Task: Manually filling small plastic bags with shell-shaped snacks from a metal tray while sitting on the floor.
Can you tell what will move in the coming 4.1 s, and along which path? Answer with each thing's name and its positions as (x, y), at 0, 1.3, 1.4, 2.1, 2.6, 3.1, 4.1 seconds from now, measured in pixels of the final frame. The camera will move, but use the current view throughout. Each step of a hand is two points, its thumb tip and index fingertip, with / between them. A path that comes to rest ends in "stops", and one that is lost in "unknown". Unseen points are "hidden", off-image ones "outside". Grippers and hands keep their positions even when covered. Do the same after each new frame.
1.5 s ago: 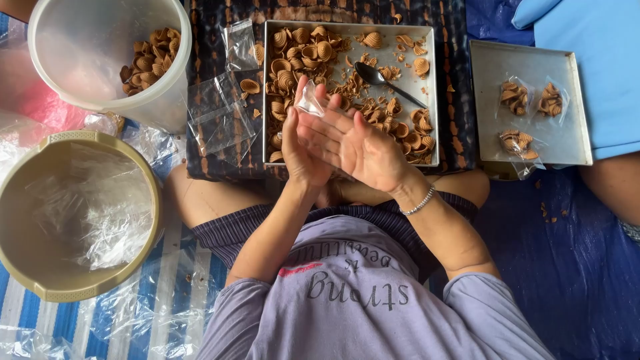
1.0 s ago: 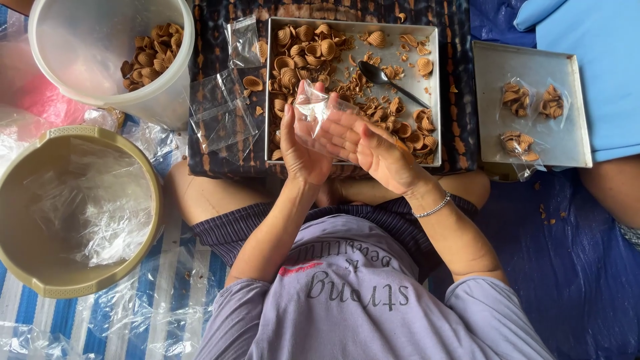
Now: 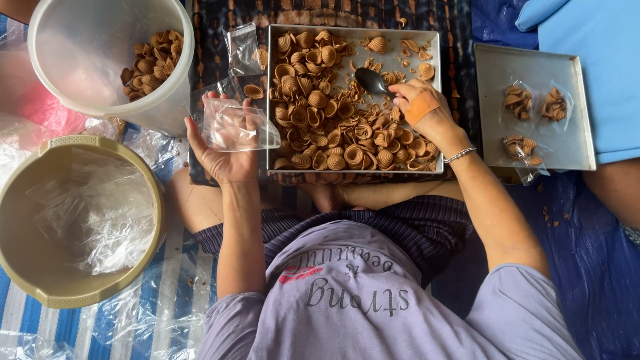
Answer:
small clear plastic bag: (238, 126) (248, 127) (250, 127) (263, 126) (308, 98) (324, 101) (301, 100)
black spoon: (380, 86) (368, 83) (362, 91) (395, 105) (437, 84) (426, 75) (415, 95)
portion of shell-shaped snacks: hidden hidden hidden (339, 111) (367, 82) (346, 96) (293, 99)
left hand: (187, 120)/(202, 96) (204, 119)/(216, 97) (205, 120)/(217, 97) (218, 115)/(231, 95) (264, 88)/(275, 70) (292, 91)/(299, 74) (263, 100)/(278, 84)
right hand: (399, 98)/(393, 89) (388, 86)/(377, 82) (383, 93)/(370, 89) (323, 123)/(333, 99) (355, 105)/(368, 68) (335, 118)/(357, 80) (370, 55)/(375, 75)

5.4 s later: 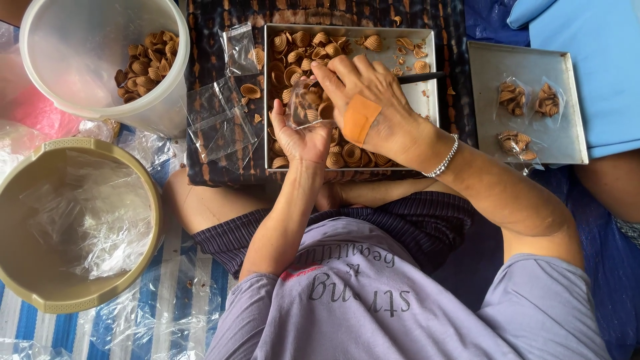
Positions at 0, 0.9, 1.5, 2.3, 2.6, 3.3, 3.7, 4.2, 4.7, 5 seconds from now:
small clear plastic bag: (308, 102) (323, 102) (365, 128) (357, 103) (366, 111) (359, 109) (380, 135) (573, 117) (560, 130) (551, 128)
black spoon: (410, 79) (388, 81) (377, 82) stops
portion of shell-shaped snacks: (310, 102) (321, 105) (358, 134) (353, 113) (360, 112) (360, 115) (379, 138) (572, 118) (555, 129) (548, 127)
left hand: (278, 99)/(296, 84) (284, 99)/(304, 79) (350, 170)/(363, 97) (353, 146)/(352, 70) (363, 143)/(361, 72) (341, 100)/(356, 82) (342, 108)/(361, 100) (261, 108)/(265, 82) (210, 109)/(196, 85) (239, 112)/(214, 82)
right hand: (342, 102)/(317, 63) (356, 97)/(354, 100) (379, 91)/(371, 89) (383, 95)/(384, 89) (378, 94)/(380, 90) (384, 134)/(376, 100) (410, 137)/(418, 131) (603, 112)/(610, 115) (573, 137)/(573, 143) (546, 139)/(552, 146)

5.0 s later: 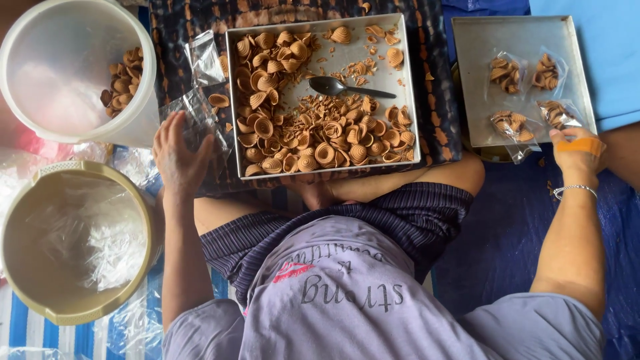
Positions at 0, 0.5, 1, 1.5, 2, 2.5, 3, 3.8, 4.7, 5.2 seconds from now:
small clear plastic bag: (558, 116) (542, 117) (552, 132) (552, 132) (552, 132) (552, 132) (552, 132) (552, 132) hidden hidden
bunch of empty clear plastic bags: hidden hidden hidden (110, 248) (59, 198) outside (154, 127) (175, 136) (98, 171) (98, 171)
small clear plastic bag: hidden hidden hidden hidden hidden hidden hidden (229, 117) (250, 121) (250, 120)
portion of shell-shaped snacks: (555, 115) (553, 121) (551, 130) (551, 130) (551, 130) (551, 130) (551, 130) (551, 130) hidden hidden
left hand: (212, 138)/(184, 112) (190, 121)/(170, 103) (99, 184)/(52, 181) (151, 229)/(110, 231) (77, 221)/(78, 220) (55, 148)/(46, 144) (180, 118)/(180, 110) (193, 113)/(173, 89) (247, 136)/(241, 96) (254, 134)/(250, 100)
right hand: (553, 129)/(561, 136) (548, 106)/(557, 99) (469, 137)/(487, 118) (447, 166)/(448, 155) (444, 169)/(450, 155) (442, 161)/(446, 148) (436, 164)/(439, 150) (250, 104)/(234, 91) (264, 114)/(254, 85) (260, 143)/(259, 132)

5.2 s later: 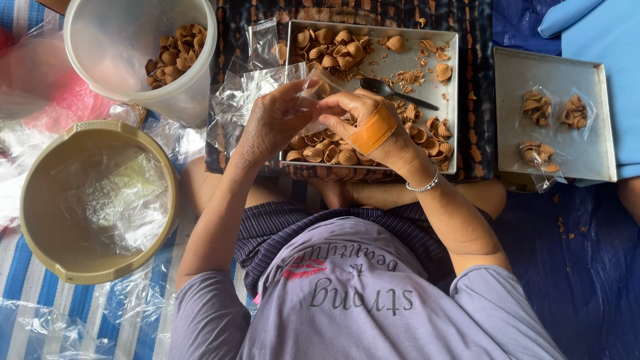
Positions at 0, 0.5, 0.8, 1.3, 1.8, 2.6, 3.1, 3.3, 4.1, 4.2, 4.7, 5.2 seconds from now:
black spoon: (393, 93) (393, 93) (393, 93) (393, 93) (391, 97) (321, 81) (363, 90) (353, 49) (452, 77) (442, 85) (395, 101) (412, 103)
small clear plastic bag: (316, 98) (312, 109) (323, 94) (327, 99) (280, 96) (264, 102) (258, 100) (264, 100) (285, 98) (292, 97) (289, 99) (320, 102)
left hand: (316, 113)/(318, 81) (306, 73)/(329, 70) (314, 104)/(312, 42) (323, 104)/(306, 49) (240, 83)/(273, 54) (211, 100)/(241, 72) (212, 101)/(234, 77) (213, 98)/(236, 73) (247, 85)/(274, 60) (253, 82)/(280, 59) (254, 86)/(282, 63) (284, 85)/(306, 69)
right hand: (323, 120)/(323, 110) (334, 114)/(311, 116) (367, 80)/(321, 80) (377, 79)/(332, 85) (404, 102)/(405, 92) (339, 82)/(329, 79) (381, 83)/(368, 81) (375, 52)/(360, 45) (471, 83)/(460, 77) (460, 95)/(449, 88) (407, 105)/(396, 96) (428, 106)/(415, 96)

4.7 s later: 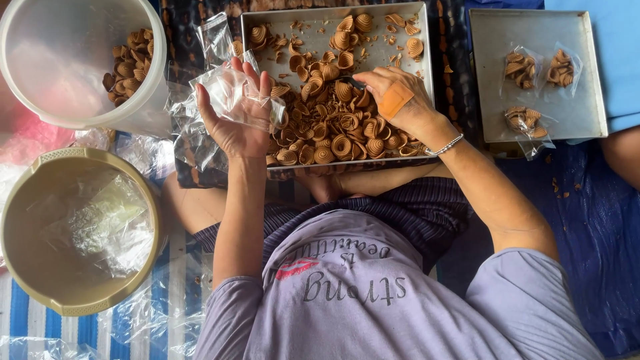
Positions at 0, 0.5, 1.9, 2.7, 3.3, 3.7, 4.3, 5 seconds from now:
black spoon: (358, 83) (372, 85) (401, 125) (382, 114) hidden hidden hidden (376, 42)
small clear plastic bag: (243, 98) (276, 96) (274, 97) (278, 97) (284, 100) (291, 98) (305, 83) (315, 61)
portion of shell-shaped snacks: hidden hidden hidden hidden (357, 107) (352, 82) (304, 83) (302, 81)
left hand: (199, 91)/(228, 59) (231, 85)/(256, 61) (234, 87)/(250, 66) (239, 87)/(251, 75) (244, 89)/(258, 71) (253, 85)/(270, 72) (262, 74)/(283, 71) (252, 78)/(302, 28)
right hand: (371, 86)/(358, 77) (389, 86)/(374, 76) (415, 125)/(409, 118) (362, 116)/(374, 82) (347, 119)/(348, 98) (336, 100)/(336, 69) (335, 79)/(292, 47) (358, 60)/(357, 12)

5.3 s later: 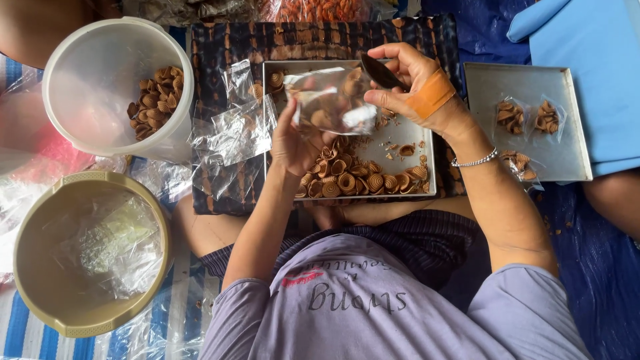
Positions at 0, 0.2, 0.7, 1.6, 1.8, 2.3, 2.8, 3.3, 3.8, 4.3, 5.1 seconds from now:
black spoon: (385, 75) (386, 80) (399, 118) (359, 104) (447, 91) (351, 97) (365, 92) (355, 95) (352, 90) (362, 92) (348, 87)
small clear plastic bag: (330, 101) (290, 99) (276, 110) (303, 114) (314, 116) (317, 121) (320, 120) (321, 120) (320, 124) (320, 128) (328, 117)
portion of shell-shaped snacks: (322, 117) (282, 112) (268, 124) (296, 129) (307, 132) (317, 137) (322, 137) (322, 137) (322, 137) (321, 141) (323, 124)
portion of shell-shaped snacks: hidden hidden (349, 120) (372, 104) (364, 102) (333, 114) (343, 113) (338, 116) (340, 118) (337, 126) (334, 112)
left hand: (295, 101)/(312, 80) (255, 102)/(283, 83) (241, 114)/(260, 98) (268, 123)/(280, 99) (283, 124)/(295, 102) (293, 129)/(313, 117) (296, 131)/(312, 112) (298, 131)/(307, 108) (295, 130)/(310, 113) (302, 136)/(320, 116) (305, 132)/(330, 115)
right hand: (367, 103)/(370, 56) (396, 78)/(389, 66) (355, 112)/(343, 107) (360, 120)/(359, 101) (353, 121)/(353, 87) (348, 118)/(344, 82) (356, 107)/(367, 80) (351, 113)/(357, 86) (351, 111)/(350, 71) (351, 126)/(348, 85) (365, 95)/(348, 67)

